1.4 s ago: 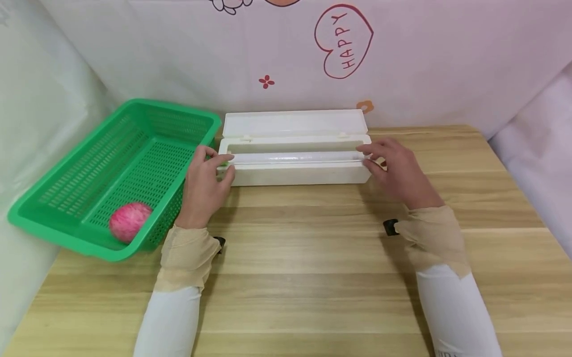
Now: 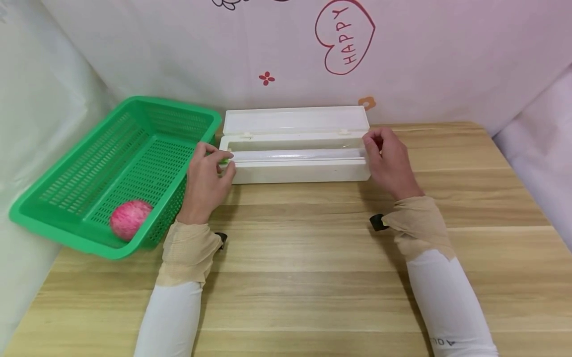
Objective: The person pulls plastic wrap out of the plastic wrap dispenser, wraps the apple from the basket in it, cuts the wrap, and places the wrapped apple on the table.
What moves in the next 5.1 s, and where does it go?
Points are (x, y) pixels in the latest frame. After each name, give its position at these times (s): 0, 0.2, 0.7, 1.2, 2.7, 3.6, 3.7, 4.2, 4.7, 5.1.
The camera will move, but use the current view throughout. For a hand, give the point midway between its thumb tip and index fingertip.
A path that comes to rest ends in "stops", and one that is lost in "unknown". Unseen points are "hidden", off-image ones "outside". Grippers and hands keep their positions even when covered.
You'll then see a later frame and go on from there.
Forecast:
left hand: (237, 159) (240, 158) (241, 156) (238, 153) (240, 152) (238, 146) (238, 146) (235, 144) (235, 141) (233, 140)

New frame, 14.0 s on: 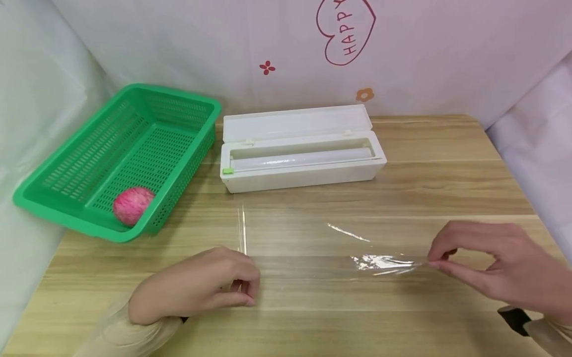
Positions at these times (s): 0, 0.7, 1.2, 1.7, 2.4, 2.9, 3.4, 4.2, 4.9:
clear plastic wrap sheet: (320, 228) (312, 228) (311, 224) (312, 229) (311, 230) (310, 222) (304, 211) (300, 206) (306, 213)
white plastic wrap dispenser: (302, 152) (302, 152) (302, 152) (302, 152) (302, 152) (302, 152) (300, 144) (300, 138) (300, 138)
left hand: (258, 304) (253, 298) (260, 286) (251, 288) (231, 183) (231, 174) (232, 161) (231, 148) (172, 161)
right hand: (438, 267) (391, 280) (385, 266) (404, 279) (397, 190) (385, 161) (380, 155) (378, 149) (378, 149)

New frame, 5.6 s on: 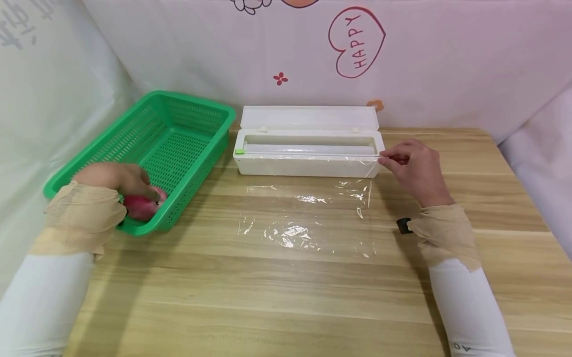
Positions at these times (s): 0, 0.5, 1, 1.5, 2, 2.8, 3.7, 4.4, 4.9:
red apple: (148, 190) (160, 155) (243, 177) (301, 205) (309, 220) (304, 220) (299, 217) stops
clear plastic wrap sheet: (308, 207) (308, 207) (308, 207) (308, 207) (308, 207) (308, 207) (308, 207) (308, 207) (315, 198)
right hand: (386, 159) (386, 158) (386, 158) (386, 158) (386, 158) (386, 158) (372, 161) (375, 245) (381, 253)

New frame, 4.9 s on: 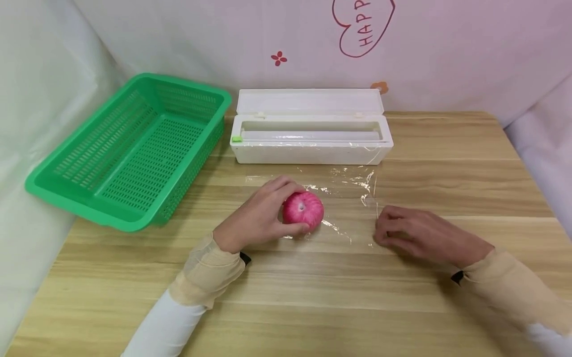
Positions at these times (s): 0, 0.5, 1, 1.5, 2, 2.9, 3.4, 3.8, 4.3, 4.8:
clear plastic wrap sheet: (331, 195) (328, 192) (322, 187) (312, 185) (293, 184) (296, 170) (299, 171) (291, 185) (279, 198) (279, 197)
left hand: (313, 212) (313, 213) (314, 214) (313, 214) (312, 202) (303, 191) (306, 192) (297, 193) (247, 233) (248, 229)
right hand: (387, 245) (388, 224) (372, 203) (335, 189) (305, 189) (295, 197) (300, 213) stops

